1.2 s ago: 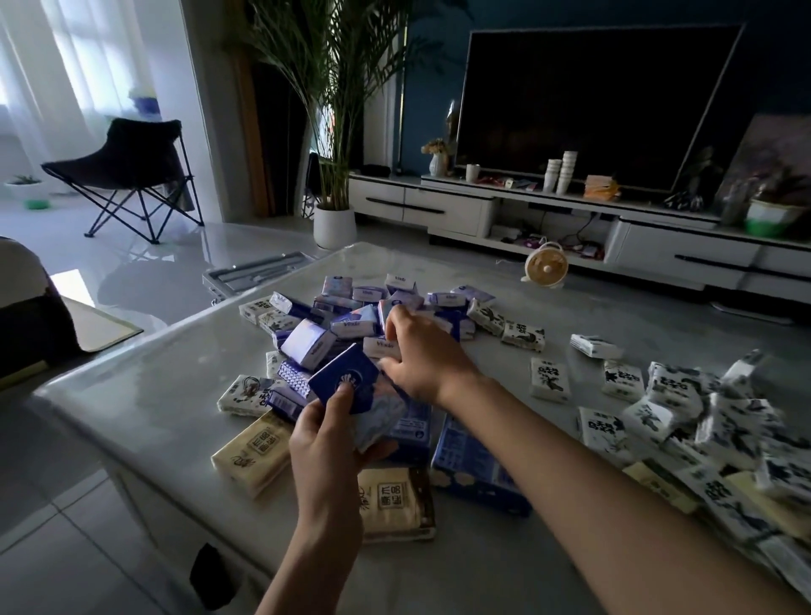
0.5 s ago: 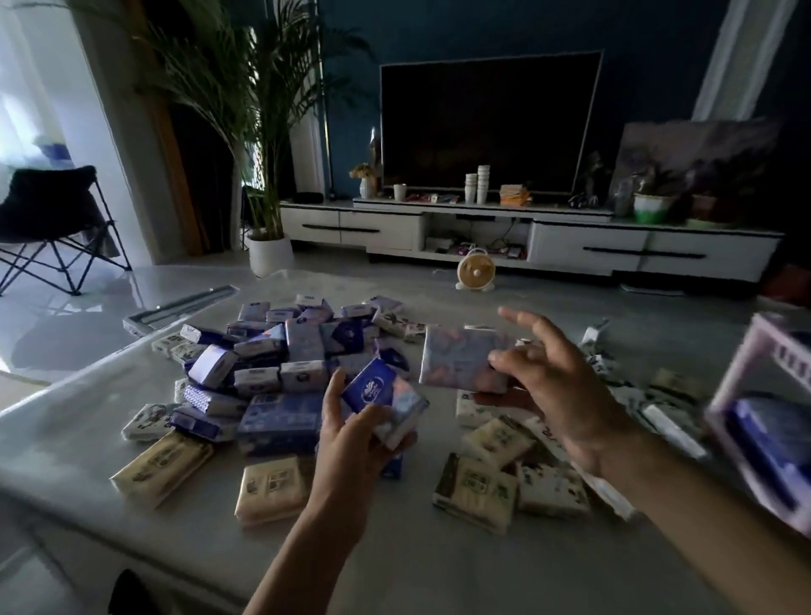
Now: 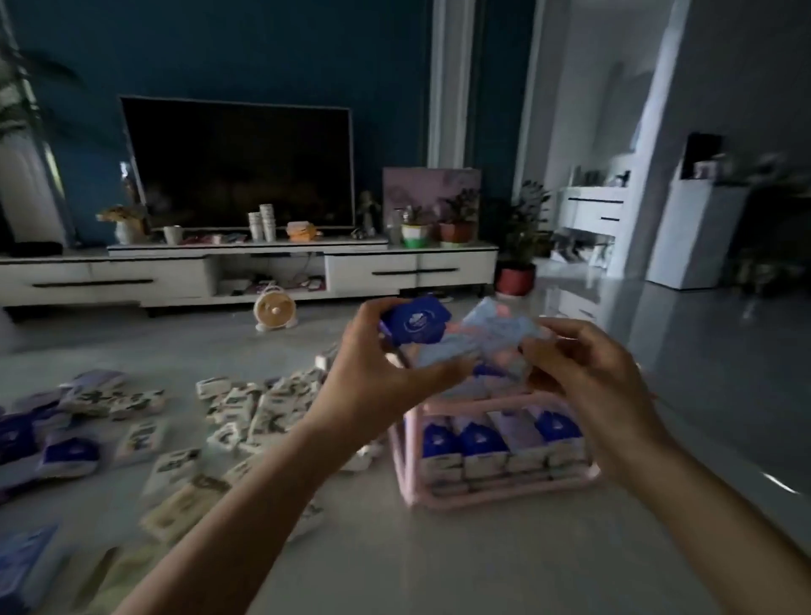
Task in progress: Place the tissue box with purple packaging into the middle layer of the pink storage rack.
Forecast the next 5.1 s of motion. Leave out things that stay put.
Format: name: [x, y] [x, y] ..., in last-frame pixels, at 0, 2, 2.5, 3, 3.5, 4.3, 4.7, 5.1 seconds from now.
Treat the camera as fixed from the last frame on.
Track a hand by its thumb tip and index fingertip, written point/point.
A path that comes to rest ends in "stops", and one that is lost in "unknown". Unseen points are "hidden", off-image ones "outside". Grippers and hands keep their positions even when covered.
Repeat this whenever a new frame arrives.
blue and pink floral tissue pack: [503, 335] hidden [584, 360] stops
lilac tissue pack: outside outside outside outside outside outside outside [160, 508]
lilac tissue pack: outside outside outside outside outside outside [38, 497] [265, 486]
left hand: [474, 367]/[423, 301] [491, 370]/[474, 347] [403, 389]/[402, 368] [7, 549]/[20, 514] outside outside outside [133, 510]/[138, 442]
right hand: [521, 339]/[525, 324] [505, 351]/[506, 330] [510, 386]/[497, 372] [218, 449]/[203, 442] outside outside outside [178, 463]/[181, 464]

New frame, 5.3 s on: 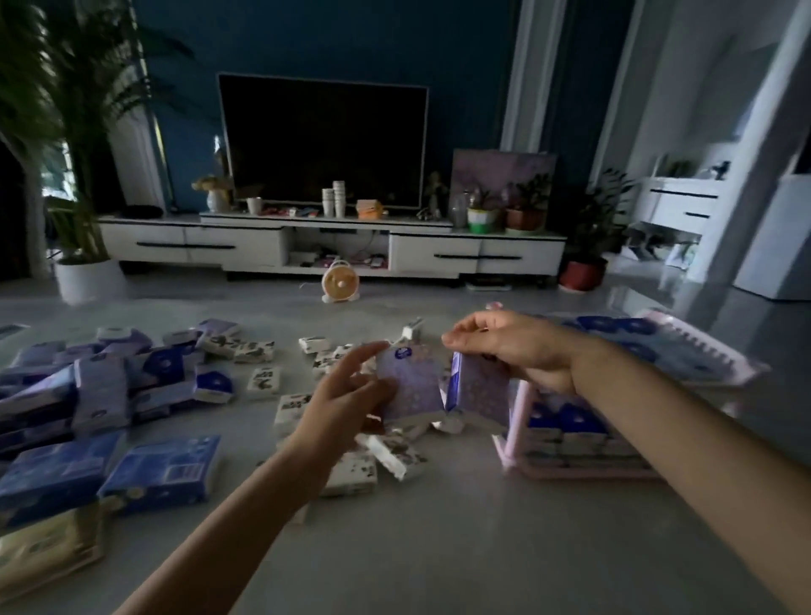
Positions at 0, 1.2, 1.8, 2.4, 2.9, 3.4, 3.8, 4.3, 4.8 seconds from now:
lilac tissue pack: [411, 382] [562, 316] [555, 311] stops
lilac tissue pack: [482, 387] [580, 322] [596, 316] stops
blue and pink floral tissue pack: [165, 398] [165, 398] [165, 398] [165, 398] [165, 398] [181, 392] [171, 364] [228, 373] [585, 278]
blue and pink floral tissue pack: hidden hidden hidden hidden hidden hidden [185, 360] [297, 364] [707, 299]
left hand: [392, 381]/[398, 344] [555, 300]/[550, 298] [513, 303]/[512, 289] [217, 424]/[235, 410] [76, 432]/[70, 400] [99, 400]/[105, 379] [131, 371]/[119, 361] [224, 369]/[233, 362] [555, 249]/[551, 247]
right hand: [439, 343]/[443, 347] [590, 308]/[573, 298] [606, 296]/[588, 288] [360, 352]/[345, 361] [159, 409]/[152, 388] [167, 415]/[184, 369] [153, 388]/[187, 343] [283, 381]/[309, 343] [708, 282]/[707, 285]

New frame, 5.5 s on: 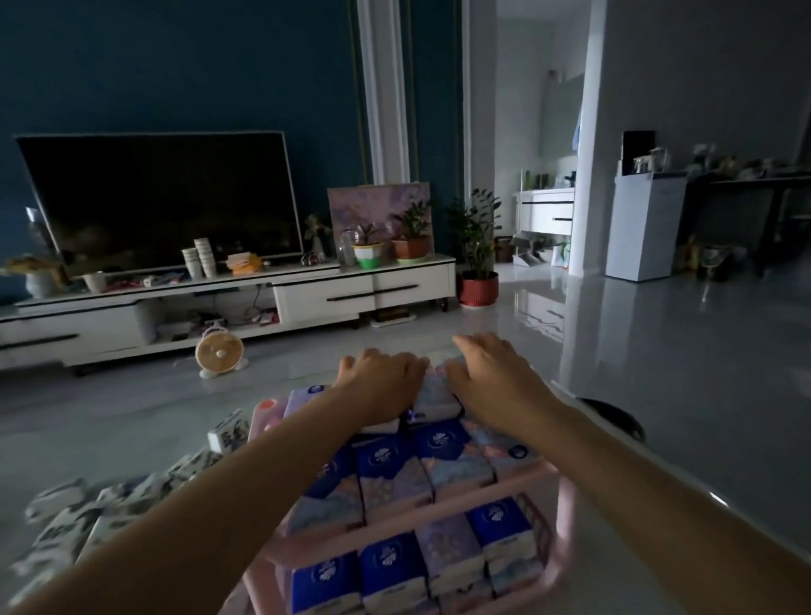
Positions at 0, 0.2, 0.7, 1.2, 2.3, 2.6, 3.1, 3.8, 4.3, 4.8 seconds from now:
blue and pink floral tissue pack: [384, 421] [378, 424] [412, 398] stops
blue and pink floral tissue pack: [433, 397] [425, 403] [444, 393] [465, 383] stops
blue and pink floral tissue pack: hidden hidden hidden hidden hidden hidden hidden [302, 462] [317, 484] [281, 499]
blue-topped lilac tissue pack: hidden hidden hidden hidden hidden hidden outside [410, 440] [384, 466] [386, 473]
left hand: [416, 360]/[415, 366] [417, 375]/[418, 369] [342, 383]/[333, 358] outside unknown
right hand: [449, 357]/[454, 347] [425, 373]/[422, 372] [405, 383]/[414, 354] [112, 613]/[84, 611] unknown

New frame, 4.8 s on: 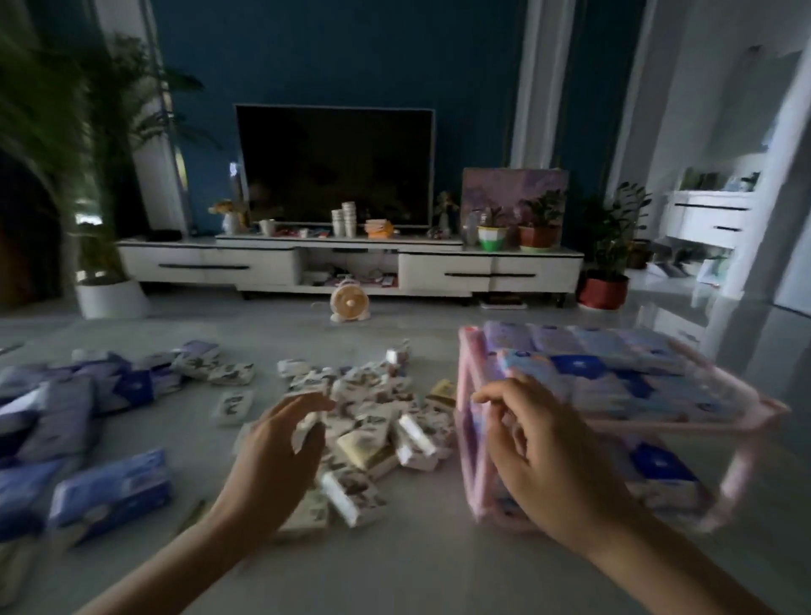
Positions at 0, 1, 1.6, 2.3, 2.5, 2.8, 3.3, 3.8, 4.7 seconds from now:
blue-topped lilac tissue pack: outside outside outside [45, 426] [159, 410] [411, 370] [633, 345] [620, 391] [620, 391]
lilac tissue pack: outside outside outside [128, 417] [216, 413] [460, 351] [698, 365] [693, 386] hidden
left hand: [326, 422]/[344, 399] outside outside [37, 410]/[56, 418] [158, 409]/[179, 390] [407, 380]/[395, 335] [633, 329]/[612, 309] [561, 345]/[546, 322] [562, 349]/[535, 317]
right hand: [481, 414]/[469, 405] outside outside [146, 386]/[152, 378] [230, 378]/[230, 375] [464, 339]/[471, 329] [719, 315]/[716, 318] [677, 367]/[659, 341] [610, 344]/[609, 310]

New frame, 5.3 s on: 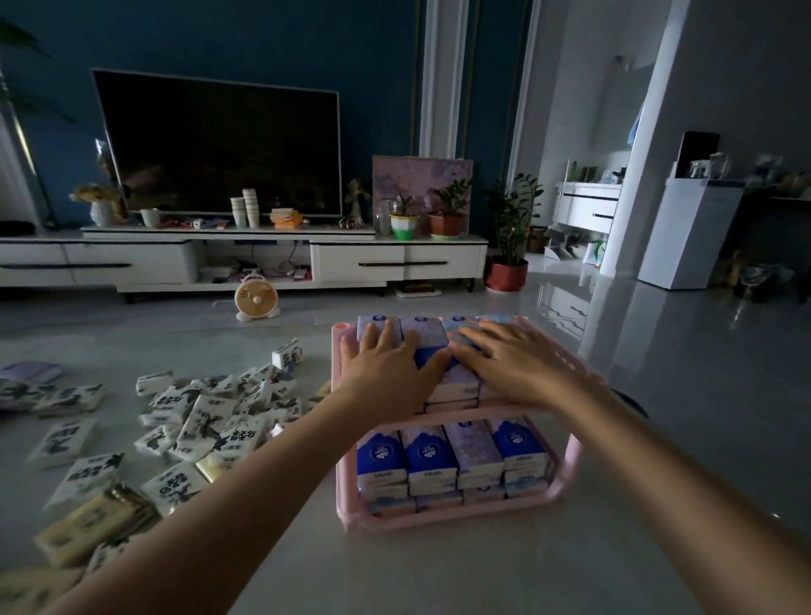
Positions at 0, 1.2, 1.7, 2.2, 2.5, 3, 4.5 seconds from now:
blue-topped pastel tissue pack: hidden hidden hidden outside outside outside [377, 316]
blue and pink floral tissue pack: hidden hidden hidden outside outside outside [422, 320]
left hand: [443, 357]/[421, 330] outside outside outside outside outside [372, 325]/[379, 298]
right hand: [451, 344]/[455, 323] outside outside outside outside outside [428, 301]/[428, 310]

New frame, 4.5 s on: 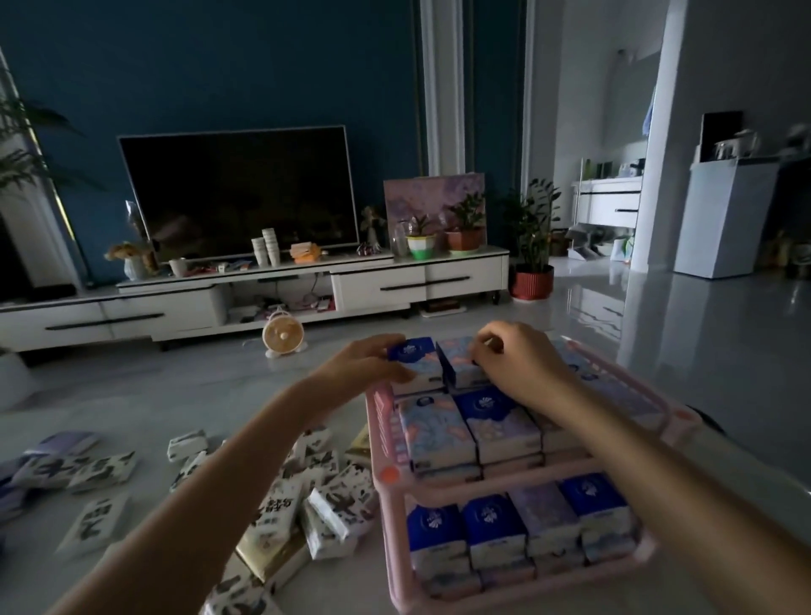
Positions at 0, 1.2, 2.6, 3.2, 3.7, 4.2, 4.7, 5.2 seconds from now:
blue-topped lilac tissue pack: hidden outside outside outside [447, 306] [535, 356] [527, 354] [527, 354]
lilac tissue pack: outside outside outside [161, 530] [589, 330] [564, 342] [569, 346] [578, 352]
left hand: [412, 376]/[414, 342] outside outside outside/[93, 498] [489, 325]/[465, 295] [549, 369]/[528, 334] [457, 355]/[445, 333] [257, 449]/[277, 432]
right hand: [470, 340]/[471, 350] outside outside [148, 487]/[122, 515] [586, 299]/[589, 306] [567, 316]/[570, 331] [513, 350]/[513, 316] [436, 393]/[418, 393]

